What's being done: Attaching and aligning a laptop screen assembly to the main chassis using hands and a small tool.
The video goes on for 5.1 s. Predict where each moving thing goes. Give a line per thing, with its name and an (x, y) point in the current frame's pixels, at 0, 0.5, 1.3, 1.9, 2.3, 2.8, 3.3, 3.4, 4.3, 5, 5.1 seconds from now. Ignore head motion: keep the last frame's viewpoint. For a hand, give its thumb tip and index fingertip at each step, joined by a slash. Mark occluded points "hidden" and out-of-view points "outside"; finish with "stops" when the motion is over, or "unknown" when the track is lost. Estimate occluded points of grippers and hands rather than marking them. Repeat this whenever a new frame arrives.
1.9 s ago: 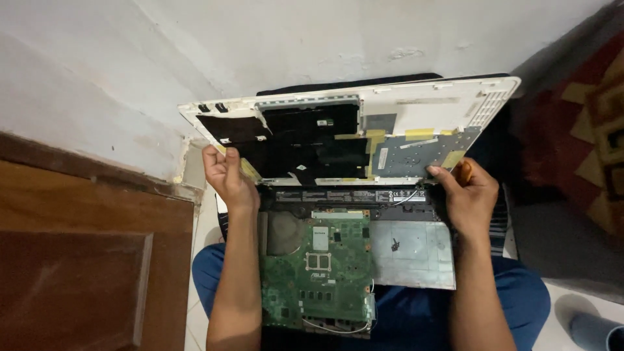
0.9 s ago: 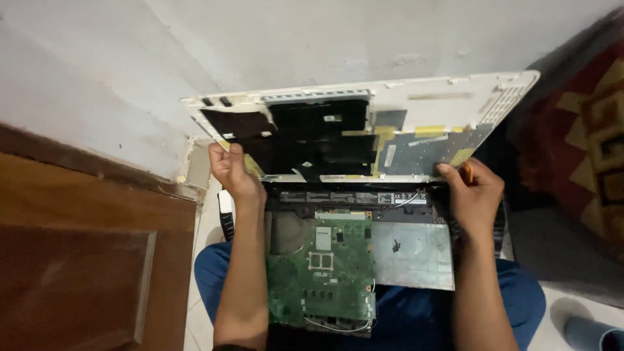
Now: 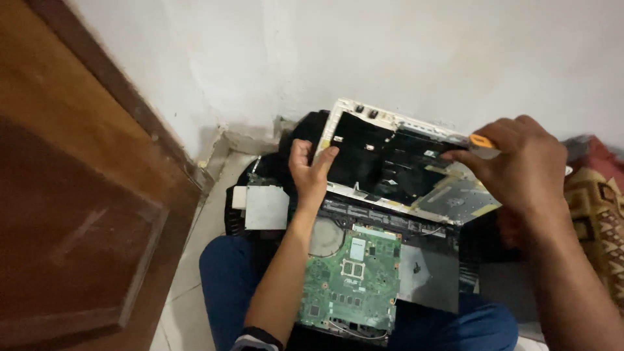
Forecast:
white laptop keyboard top case: (419, 168) (422, 172) (398, 259) (384, 265) (381, 270) (381, 267) (380, 267) (381, 268) (383, 297) (381, 296) (379, 292)
black laptop screen assembly: hidden (380, 118) (411, 167) (418, 167) (417, 174) (421, 170) (417, 161) (416, 155) (402, 167) (396, 171) (388, 167)
small orange-handled tool: (483, 142) (531, 178) outside (394, 347) (383, 340) (381, 319) (474, 297) (478, 295) outside (500, 345) (495, 332)
left hand: (333, 148)/(313, 156) (305, 145)/(307, 158) (304, 144)/(310, 151) (318, 141)/(319, 149) (318, 148)/(321, 153) (320, 148)/(323, 146) (321, 134)/(323, 138) (322, 130)/(323, 133) (308, 140)/(298, 160) (302, 150)/(289, 167) (294, 151)/(281, 167)
right hand: (448, 153)/(477, 147) (485, 171)/(518, 167) (439, 316)/(440, 322) (397, 330)/(394, 325) (394, 325)/(376, 305) (387, 339)/(373, 290) (448, 292)/(471, 279) (455, 284)/(474, 277) (482, 329)/(472, 331) (479, 322)/(469, 315) (474, 311)/(462, 305)

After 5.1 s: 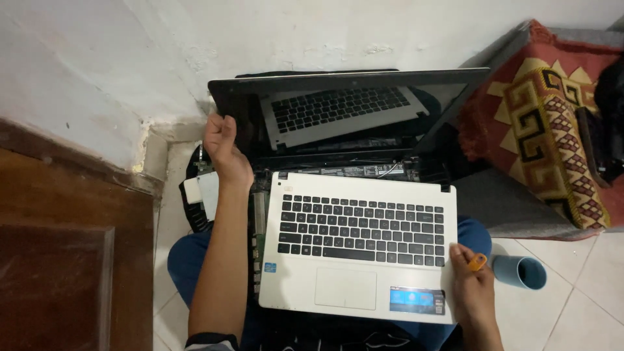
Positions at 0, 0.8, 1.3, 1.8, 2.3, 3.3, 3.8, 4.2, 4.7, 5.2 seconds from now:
black laptop screen assembly: (343, 116) (362, 110) (372, 110) stops
left hand: (232, 118)/(224, 140) (248, 107)/(237, 121) (260, 107)/(247, 124) (263, 111)/(252, 128) (262, 108)/(251, 127) (272, 129)/(277, 140) (269, 129)/(274, 145) (271, 127)/(267, 151) stops

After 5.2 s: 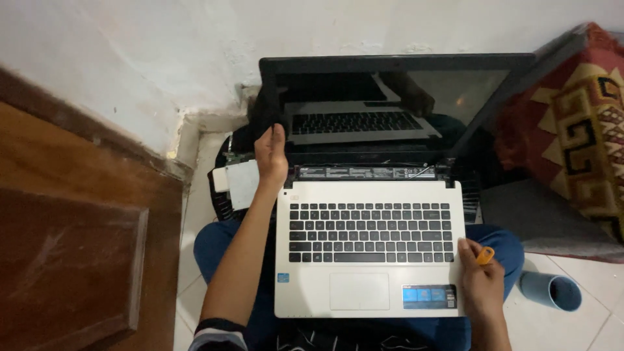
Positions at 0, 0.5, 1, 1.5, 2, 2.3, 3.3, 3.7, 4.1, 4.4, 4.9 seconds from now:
black laptop screen assembly: (384, 108) (378, 108) (376, 109) (379, 104) (380, 106) (385, 111) (375, 119) (371, 120) (369, 119) (371, 118) (376, 121)
small orange-handled tool: (485, 255) (485, 255) (488, 255) (488, 255) (491, 257) (489, 260) (491, 259) (445, 234) (435, 234) (415, 243) (373, 254)
left hand: (277, 129)/(279, 149) (275, 127)/(273, 150) (275, 127)/(272, 146) (278, 123)/(275, 137) (278, 137)/(279, 145) (279, 142)/(281, 150) (267, 146)/(279, 137) (264, 142)/(279, 145) (268, 141)/(280, 145) (270, 141)/(279, 138) (274, 145)/(282, 151)
right hand: (463, 242)/(453, 241) (464, 243)/(462, 238) (463, 240)/(462, 240) (464, 242)/(464, 239) (466, 241)/(464, 241) (464, 244)/(466, 244) (468, 244)/(458, 237) (434, 229)/(445, 209) (419, 230)/(431, 214) (402, 238)/(415, 217) (365, 254)/(371, 228)

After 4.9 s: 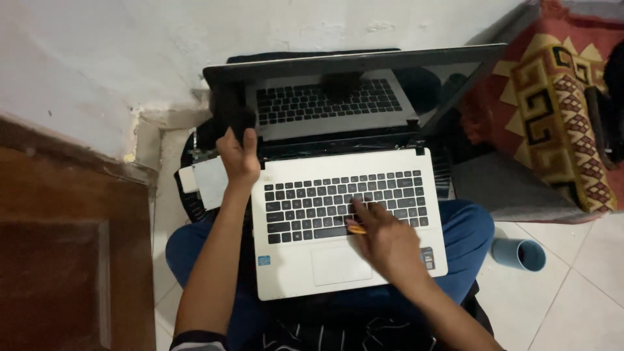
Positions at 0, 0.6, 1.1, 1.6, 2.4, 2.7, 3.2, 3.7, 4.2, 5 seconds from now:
white laptop keyboard top case: (348, 221) (346, 223) (347, 222) (343, 221) (346, 227) (352, 223) (359, 224) (363, 231) (362, 221) (386, 160)
black laptop screen assembly: (346, 100) (346, 103) (346, 93) (333, 82) (322, 100) (326, 102) (299, 66) stops
small orange-handled tool: (357, 229) (324, 259) (391, 235) (432, 221) (458, 228) (475, 237) (486, 236) (500, 236) (518, 259) (565, 147)
left hand: (245, 129)/(255, 138) (251, 133)/(253, 145) (245, 121)/(250, 136) (246, 114)/(246, 111) (246, 103)/(241, 103) (254, 118)/(243, 117) (267, 230)/(262, 219) (268, 288)/(265, 268) (253, 276)/(263, 254) (240, 191)/(242, 181)
right hand: (349, 229)/(352, 204) (325, 251)/(314, 218) (396, 240)/(384, 201) (421, 215)/(435, 211) (432, 219)/(428, 223) (447, 223)/(443, 213) (456, 223)/(446, 217) (467, 226)/(460, 217) (497, 302)/(489, 217) (521, 134)/(507, 149)

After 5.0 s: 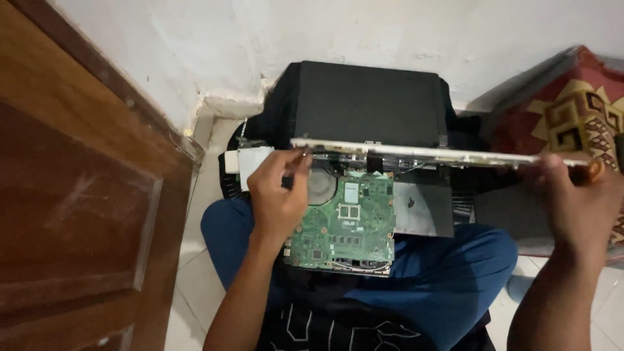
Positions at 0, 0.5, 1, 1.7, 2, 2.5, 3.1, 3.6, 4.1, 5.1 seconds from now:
white laptop keyboard top case: (429, 158) (427, 122) (428, 120) (425, 118) (428, 118) (427, 116) (427, 115) stops
small orange-handled tool: (591, 172) (588, 119) (588, 115) (588, 113) (589, 110) stops
left hand: (304, 160)/(307, 153) (311, 116)/(311, 116) (320, 118)/(319, 114) (338, 156)/(310, 121) (339, 157)/(319, 126) (333, 156)/(311, 128) (333, 158)/(328, 153) (330, 137)/(320, 121) (328, 140)/(332, 130) (327, 145)/(334, 122)
right hand: (551, 157)/(537, 169) (551, 102)/(553, 111) (554, 98)/(556, 102) (556, 96)/(558, 116) (559, 93)/(552, 121) (560, 89)/(555, 112) (564, 86)/(561, 107) (560, 81)/(564, 108) (559, 81)/(558, 113) (563, 88)/(557, 117)

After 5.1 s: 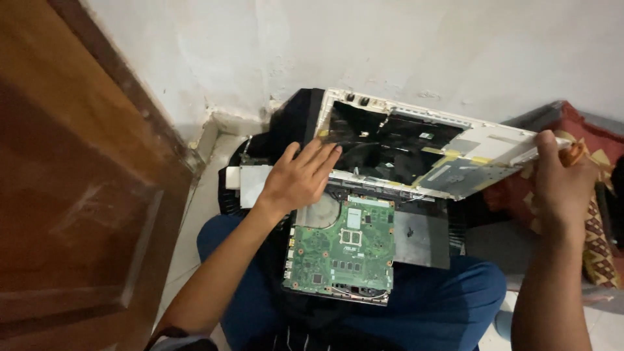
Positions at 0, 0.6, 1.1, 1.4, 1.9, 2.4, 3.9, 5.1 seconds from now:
white laptop keyboard top case: (429, 146) (425, 150) (415, 154) (418, 157) (428, 151) (466, 146) stops
small orange-handled tool: (572, 154) (570, 160) (567, 164) (568, 168) (545, 193) (501, 210) (504, 214) (514, 211)
left hand: (331, 170)/(340, 148) (330, 169)/(338, 148) (313, 152)/(311, 149) (390, 147)/(379, 138) (492, 151)/(496, 125) (505, 150)/(493, 132) stops
right hand: (548, 136)/(543, 161) (544, 140)/(546, 166) (539, 144)/(550, 176) (528, 148)/(539, 174) (513, 165)/(534, 160) (482, 186)/(487, 171) (485, 181)/(517, 175) (490, 186)/(511, 177)

